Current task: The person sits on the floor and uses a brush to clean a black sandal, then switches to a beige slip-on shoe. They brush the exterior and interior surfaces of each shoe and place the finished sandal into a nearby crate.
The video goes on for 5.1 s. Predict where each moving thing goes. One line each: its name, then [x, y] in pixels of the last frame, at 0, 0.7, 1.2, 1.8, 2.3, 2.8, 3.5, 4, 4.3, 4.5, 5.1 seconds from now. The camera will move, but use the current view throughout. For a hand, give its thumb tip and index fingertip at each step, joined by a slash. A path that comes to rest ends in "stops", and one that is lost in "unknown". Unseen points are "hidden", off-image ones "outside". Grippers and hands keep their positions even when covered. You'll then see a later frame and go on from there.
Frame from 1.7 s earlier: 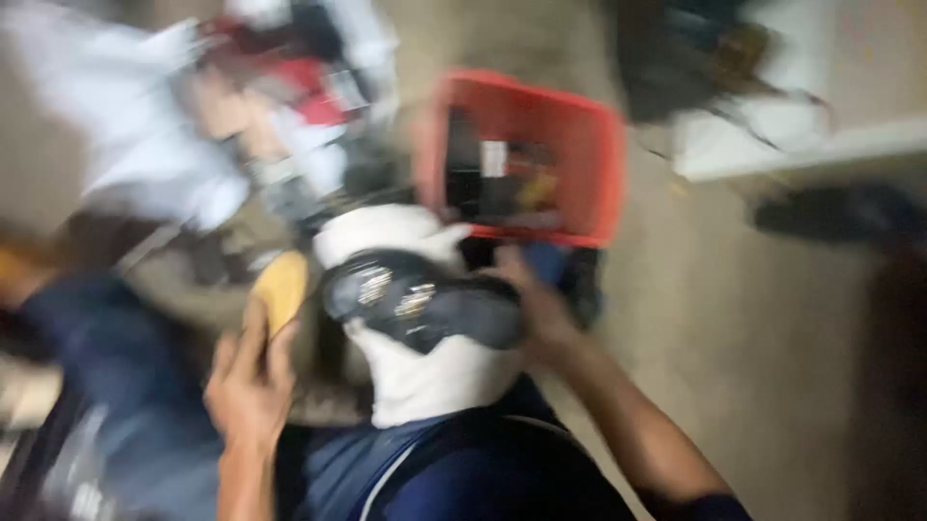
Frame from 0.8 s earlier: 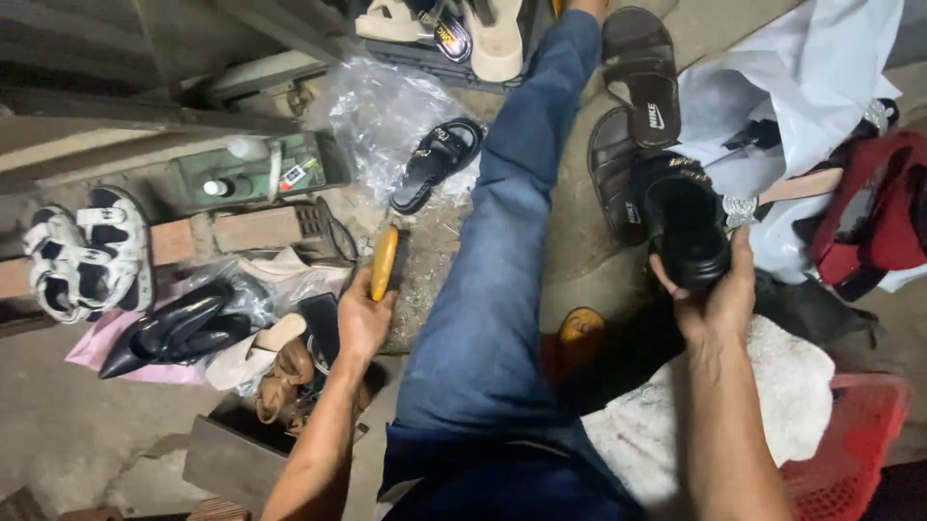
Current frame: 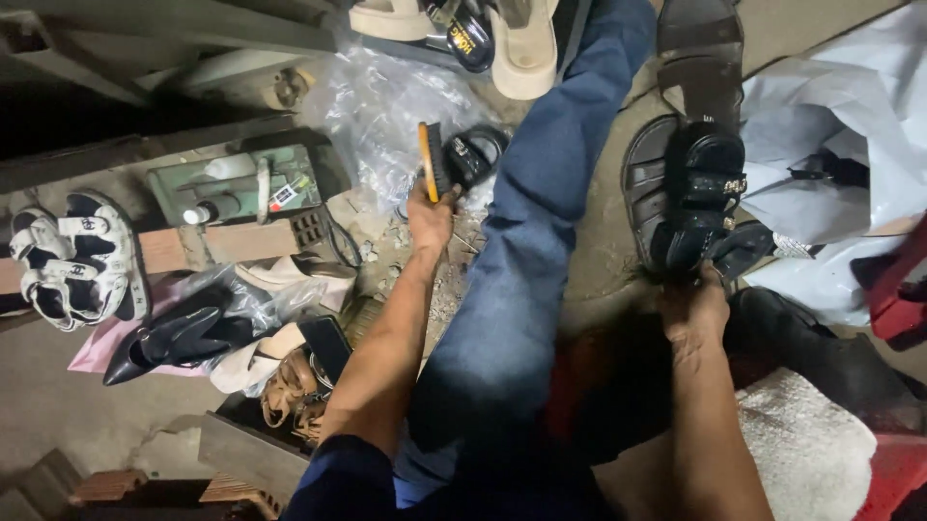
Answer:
yellow wooden shoe brush: [430, 161] [368, 311] [705, 488] [716, 520] [709, 510] outside outside outside outside outside outside
black two-strap sandal with metal logos: [469, 159] [505, 323] outside outside [751, 477] outside outside outside outside outside outside
left hand: [463, 190]/[451, 189] [450, 322]/[446, 334] outside/[696, 487] outside/[718, 501] outside/[694, 495] outside outside outside/[729, 516] outside outside outside
right hand: [709, 255]/[699, 274] [622, 388]/[637, 336] outside/[736, 414] outside/[738, 439] [801, 507]/[739, 413] outside/[820, 500] outside/[816, 451] outside/[873, 506] outside/[832, 507] outside outside/[788, 512]

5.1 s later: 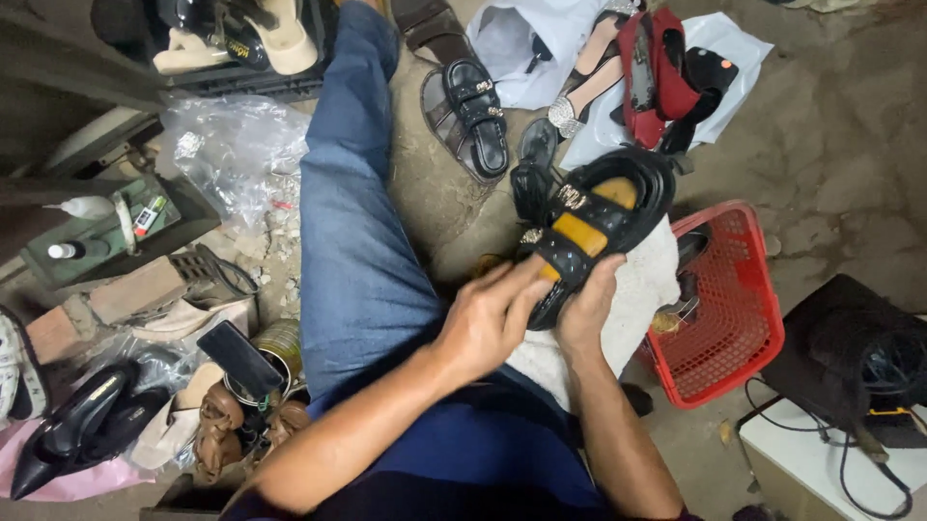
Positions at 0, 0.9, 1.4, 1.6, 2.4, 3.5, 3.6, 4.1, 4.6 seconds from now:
yellow wooden shoe brush: [579, 232] [547, 284] [551, 234] [534, 234] [530, 241] [469, 332] [419, 367] [422, 287] [454, 206]
black two-strap sandal with metal logos: [597, 232] [632, 207] [556, 233] [531, 229] [532, 239] [468, 328] [416, 357] [418, 275] [461, 200]
black smartphone: [240, 359] [240, 359] [240, 359] [240, 359] [231, 352] [203, 386] [203, 386] [227, 356] [226, 350]
left hand: [543, 284]/[555, 253] [518, 324]/[526, 288] [427, 305]/[438, 285] [229, 313]/[200, 311] [255, 339]/[181, 347] [286, 312]/[234, 294] [271, 321]/[213, 308] [265, 336]/[199, 358] [253, 340]/[203, 359]
right hand: [623, 257]/[566, 231] [645, 233]/[614, 200] [544, 262]/[536, 211] [524, 259]/[516, 201] [516, 272]/[516, 222] [457, 373]/[463, 286] [404, 402]/[407, 297] [408, 325]/[420, 254] [446, 239]/[454, 211]

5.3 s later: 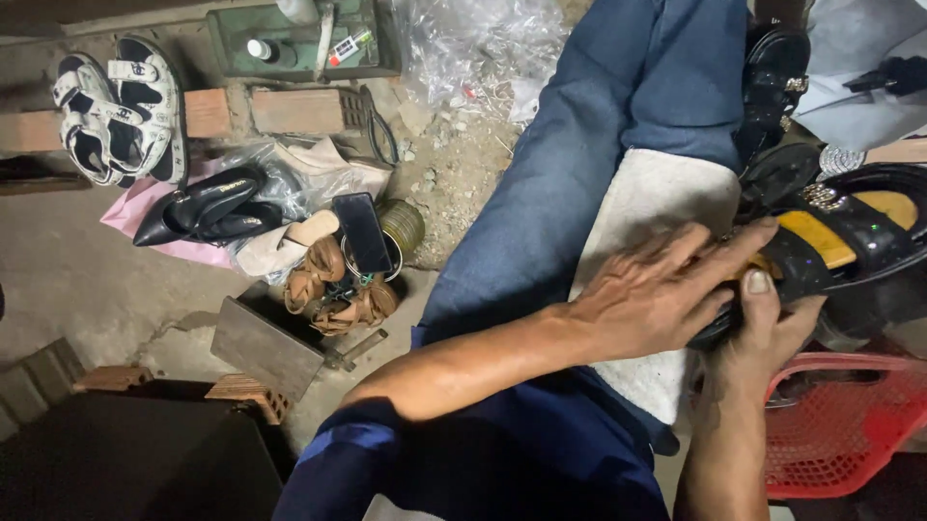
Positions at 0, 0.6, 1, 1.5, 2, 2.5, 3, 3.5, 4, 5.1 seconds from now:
yellow wooden shoe brush: [814, 243] [798, 267] [823, 276] [823, 278] [818, 274] [815, 271] [817, 271] [817, 272] [810, 269] [829, 306]
black two-strap sandal with metal logos: [826, 246] [809, 268] [828, 281] [826, 282] [819, 278] [817, 277] [819, 277] [817, 278] [812, 274] [835, 295]
left hand: [727, 296]/[767, 230] [376, 201]/[307, 178] [375, 214]/[313, 196] [374, 218]/[311, 197] [381, 220]/[313, 197] [376, 227]/[314, 198] [377, 227]/[313, 197] [381, 233]/[321, 206] [340, 227]/[297, 212] [724, 351]/[755, 314]
right hand: [753, 274]/[799, 235] [776, 290]/[807, 248] [803, 302]/[838, 262] [802, 303]/[824, 260] [801, 302]/[823, 257] [797, 299]/[829, 255] [797, 298]/[832, 257] [798, 299]/[825, 255] [795, 297]/[822, 255] [832, 344]/[842, 276]

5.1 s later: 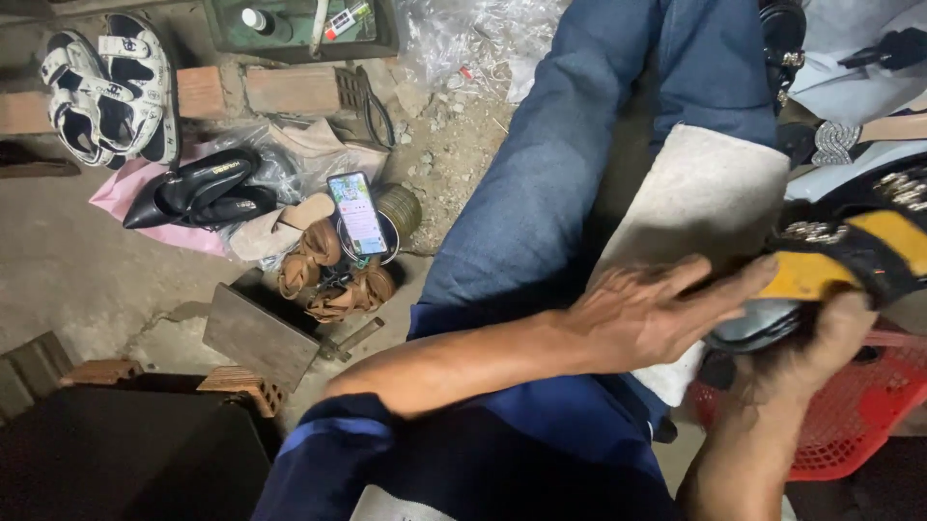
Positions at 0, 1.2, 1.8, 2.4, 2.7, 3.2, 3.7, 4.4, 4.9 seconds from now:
yellow wooden shoe brush: [840, 263] [889, 254] [874, 239] [670, 255] [750, 235] [728, 214] [770, 110] [741, 229] [785, 194]
black two-strap sandal with metal logos: [843, 258] [871, 261] [867, 240] outside [737, 303] [737, 299] [724, 271] [750, 272] [760, 267]
left hand: [733, 316]/[766, 273] [745, 331]/[788, 298] [741, 323]/[772, 274] [597, 304]/[642, 262] [680, 260]/[712, 246] [657, 238]/[669, 229] [704, 170]/[717, 129] [662, 281]/[678, 268] [702, 249]/[738, 211]
right hand: [842, 304]/[849, 241] outside/[912, 229] [911, 298]/[842, 229] outside [762, 278]/[730, 268] [777, 268]/[733, 286] [762, 254]/[703, 260] [783, 268]/[746, 270] [820, 266]/[761, 254]

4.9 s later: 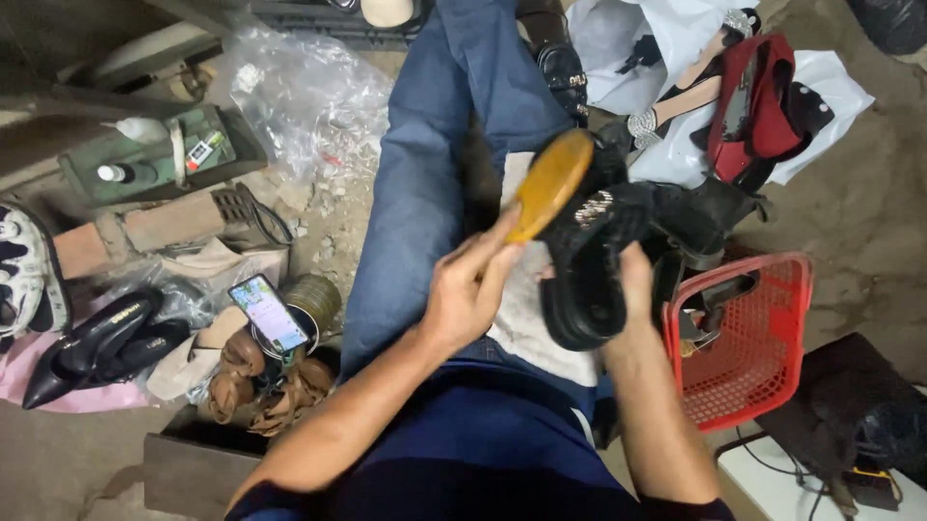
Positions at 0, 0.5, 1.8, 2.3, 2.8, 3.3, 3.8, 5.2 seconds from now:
yellow wooden shoe brush: [549, 188] [571, 288] [620, 202] [595, 168] [635, 238] [578, 237] [574, 251] [557, 245]
black two-strap sandal with metal logos: [591, 246] [664, 185] [616, 226] [627, 244] [633, 233] [652, 287] [636, 295] [628, 297]
left hand: [516, 247]/[523, 211] [525, 339]/[534, 294] [569, 272]/[582, 221] [571, 242]/[573, 187] [587, 301]/[594, 264] [522, 283]/[538, 245] [530, 293]/[550, 251] [548, 274]/[552, 243]
right hand: [629, 230]/[587, 235] [705, 182]/[642, 172] [626, 237]/[620, 208] [630, 271]/[644, 219] [699, 274]/[706, 244] [684, 309]/[716, 278] [667, 328]/[682, 291] [640, 327]/[666, 280]

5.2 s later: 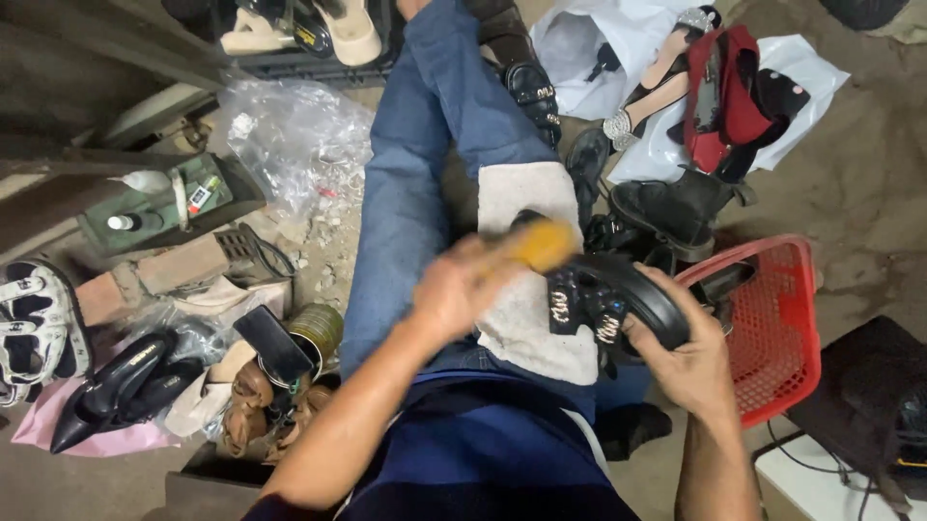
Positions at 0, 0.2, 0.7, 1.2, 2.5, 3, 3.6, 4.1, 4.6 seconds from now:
yellow wooden shoe brush: [529, 250] [539, 268] [537, 347] [395, 474] [468, 329] [466, 297] [363, 252] [347, 213] [474, 216]
black two-strap sandal with metal logos: [605, 294] [601, 292] [602, 357] [551, 421] [541, 292] [523, 177] [376, 124] [458, 103] [602, 112]
left hand: [523, 279]/[524, 249] [524, 286]/[525, 261] [515, 355]/[494, 319] [453, 501]/[370, 492] [486, 372]/[446, 325] [457, 323]/[428, 271] [363, 294]/[337, 247] [424, 249]/[392, 238] [486, 261]/[434, 163]
right hand: [622, 322]/[639, 273] [624, 324]/[646, 277] [654, 430]/[679, 383] [570, 486]/[570, 439] [559, 337]/[560, 294] [522, 258]/[535, 221] [398, 195]/[412, 146] [453, 244]/[497, 145] [685, 127]/[576, 85]

